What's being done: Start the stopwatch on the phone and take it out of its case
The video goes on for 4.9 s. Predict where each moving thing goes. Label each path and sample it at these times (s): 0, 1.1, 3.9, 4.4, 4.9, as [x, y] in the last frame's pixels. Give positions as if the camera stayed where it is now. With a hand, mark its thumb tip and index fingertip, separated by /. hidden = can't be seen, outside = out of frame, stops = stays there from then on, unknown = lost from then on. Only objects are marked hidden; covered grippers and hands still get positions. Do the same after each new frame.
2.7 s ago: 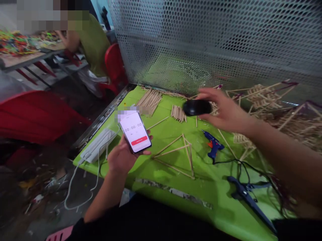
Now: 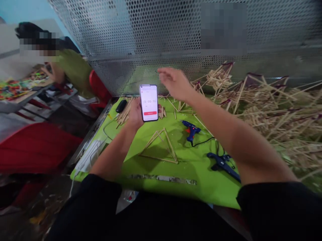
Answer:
smartphone: [149, 103] [157, 94] [169, 106] [186, 112] [152, 142]
white charging cable: [95, 154] [95, 154] [102, 155] [94, 194] outside
left hand: [142, 97]/[154, 97] [153, 89]/[160, 87] [122, 117]/[119, 114] [105, 108]/[105, 107] [130, 187]/[136, 187]
right hand: [158, 77]/[156, 77] [152, 94]/[162, 77] [173, 93]/[163, 98] [207, 99]/[179, 99] [169, 129]/[143, 128]

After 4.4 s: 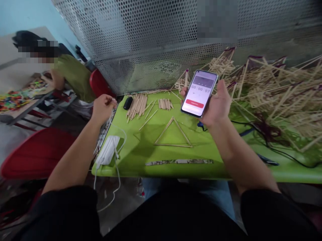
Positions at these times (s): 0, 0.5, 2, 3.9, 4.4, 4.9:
smartphone: [199, 93] [173, 122] [121, 119] [161, 204] [177, 205] [182, 205]
clear phone case: hidden hidden hidden [162, 202] [175, 204] [180, 203]
white charging cable: [119, 181] [150, 213] [94, 184] [97, 178] stops
left hand: [116, 102]/[116, 103] [153, 169]/[158, 170] [122, 140]/[122, 140] [148, 212]/[166, 201] [163, 205]/[176, 195] [170, 201]/[186, 223]
right hand: [221, 75]/[192, 82] [189, 107]/[162, 111] [133, 108]/[113, 113] [171, 175]/[167, 186] [182, 181]/[172, 186] [177, 178]/[178, 192]

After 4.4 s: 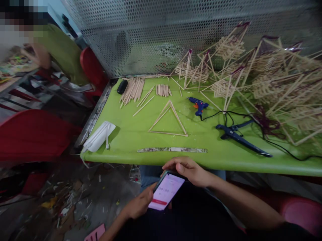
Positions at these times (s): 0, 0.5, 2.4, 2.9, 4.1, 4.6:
smartphone: [167, 191] [172, 190] [159, 141] [149, 142] [132, 127] [127, 119]
clear phone case: [165, 189] [169, 188] [127, 135] stops
white charging cable: [85, 162] [85, 162] [85, 162] [85, 162] [78, 149] [67, 159]
left hand: [152, 190]/[167, 182] [160, 187]/[174, 207] [119, 133]/[112, 128] [124, 144]/[144, 137] [108, 141]/[111, 141] [107, 122]/[111, 124]
right hand: [173, 168]/[163, 172] [169, 164]/[169, 179] [155, 124]/[163, 132] [148, 107]/[154, 123] [133, 123]/[130, 119] [129, 119]/[128, 109]

